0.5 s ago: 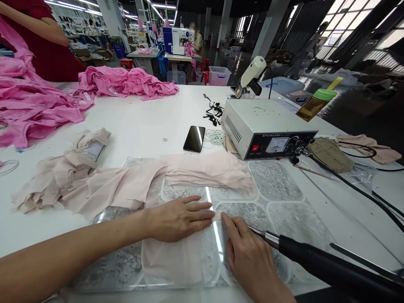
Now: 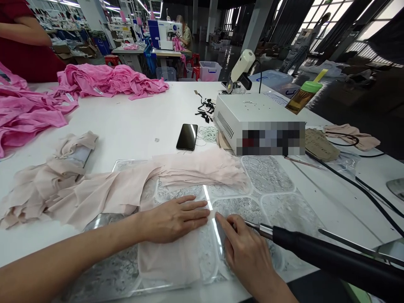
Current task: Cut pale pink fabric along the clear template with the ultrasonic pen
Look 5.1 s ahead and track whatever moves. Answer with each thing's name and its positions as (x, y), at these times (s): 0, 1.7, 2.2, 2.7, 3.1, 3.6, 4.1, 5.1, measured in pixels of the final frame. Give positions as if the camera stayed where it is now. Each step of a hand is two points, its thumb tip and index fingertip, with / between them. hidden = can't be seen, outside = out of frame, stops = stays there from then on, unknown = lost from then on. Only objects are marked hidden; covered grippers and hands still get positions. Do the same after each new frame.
black ultrasonic cutting pen: (328, 255) (328, 255) (328, 255) (317, 252) (314, 249) (302, 237) (289, 231) (288, 228)
right hand: (233, 229)/(218, 214) (278, 270)/(269, 260) unknown

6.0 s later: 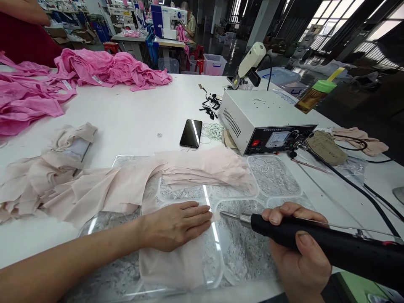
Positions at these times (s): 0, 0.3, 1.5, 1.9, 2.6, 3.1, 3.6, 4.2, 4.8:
black ultrasonic cutting pen: (316, 240) (315, 240) (315, 247) (314, 246) (313, 252) (315, 250) (300, 250) (304, 250) (305, 258)
left hand: (197, 233)/(212, 226) (196, 233)/(212, 226) (191, 233)/(205, 226) (189, 234)/(203, 228) (190, 234)/(205, 229) (189, 237)/(203, 232) stops
right hand: (297, 228)/(297, 221) (296, 226)/(296, 220) (295, 230)/(297, 222) (292, 227)/(296, 219) (294, 233)/(297, 224) (293, 230)/(296, 222) (271, 227)/(272, 215) (274, 227)/(277, 220) (276, 237)/(277, 228)

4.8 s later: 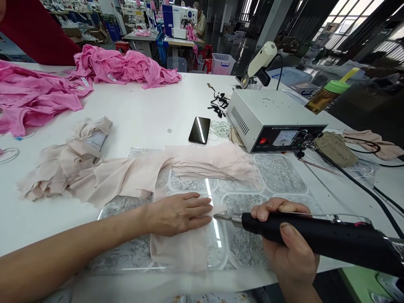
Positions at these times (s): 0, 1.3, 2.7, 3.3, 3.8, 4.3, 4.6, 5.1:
black ultrasonic cutting pen: (307, 232) (327, 241) (341, 237) (367, 247) (385, 262) (388, 266) (389, 272) (377, 282)
pale pink fabric piece: (179, 237) (199, 245) (208, 226) (210, 217) (214, 214) (216, 217) (217, 218) (211, 218)
left hand: (198, 223)/(210, 219) (198, 238)/(209, 231) (215, 238)/(217, 222) (210, 218)/(220, 207) (222, 218)/(231, 211) (225, 227)/(232, 216) (227, 233)/(235, 221) (233, 254)/(239, 236)
right hand: (281, 220)/(283, 213) (313, 229)/(318, 226) (326, 226)/(328, 216) (345, 233)/(344, 219) (365, 250)/(361, 234) (374, 260)/(363, 239) (377, 266)/(364, 244) (368, 282)/(356, 255)

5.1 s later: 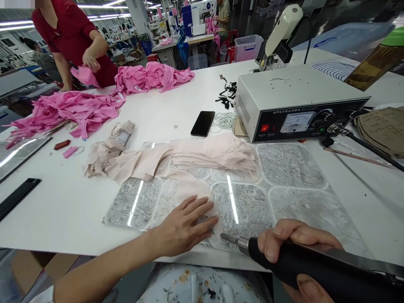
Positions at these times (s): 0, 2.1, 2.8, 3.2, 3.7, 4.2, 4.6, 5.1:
black ultrasonic cutting pen: (312, 269) hidden (290, 239) (291, 238) (291, 236) (292, 236) (292, 246) (293, 246)
left hand: (208, 233)/(218, 219) (206, 234)/(213, 223) (206, 234)/(212, 227) (207, 236)/(214, 223) stops

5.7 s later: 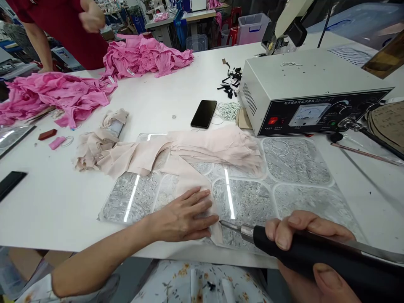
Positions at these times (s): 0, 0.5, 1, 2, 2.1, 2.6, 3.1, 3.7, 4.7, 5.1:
black ultrasonic cutting pen: (316, 257) (308, 258) (308, 259) (300, 237) (300, 237) (301, 238) (303, 237) (307, 239) (308, 238) (312, 239)
left hand: (210, 234)/(217, 218) (210, 236)/(218, 221) (210, 236)/(218, 223) (210, 236)/(217, 223) (210, 236)/(217, 223) (210, 237)/(212, 222) (209, 235)/(213, 224) (218, 227)/(211, 220) (218, 229)/(215, 218) (218, 230)/(215, 218)
right hand: (322, 259)/(315, 235) (309, 258)/(304, 235) (316, 263)/(308, 240) (300, 236)/(294, 216) (298, 235)/(295, 215) (295, 232)/(293, 213) (294, 231)/(293, 212) (293, 230)/(294, 211) (300, 230)/(300, 211) (299, 229)/(299, 209)

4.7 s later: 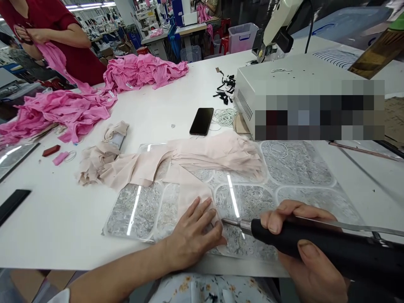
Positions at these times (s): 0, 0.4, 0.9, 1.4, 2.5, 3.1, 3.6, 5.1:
black ultrasonic cutting pen: (314, 244) (318, 246) (315, 245) (312, 249) (290, 238) (293, 239) (291, 232) (284, 221)
right hand: (305, 236)/(303, 216) (304, 236)/(302, 215) (305, 237)/(302, 216) (308, 248)/(304, 225) (292, 237)/(293, 226) (281, 231)/(284, 219) (281, 225)/(284, 216) (267, 212)/(272, 204)

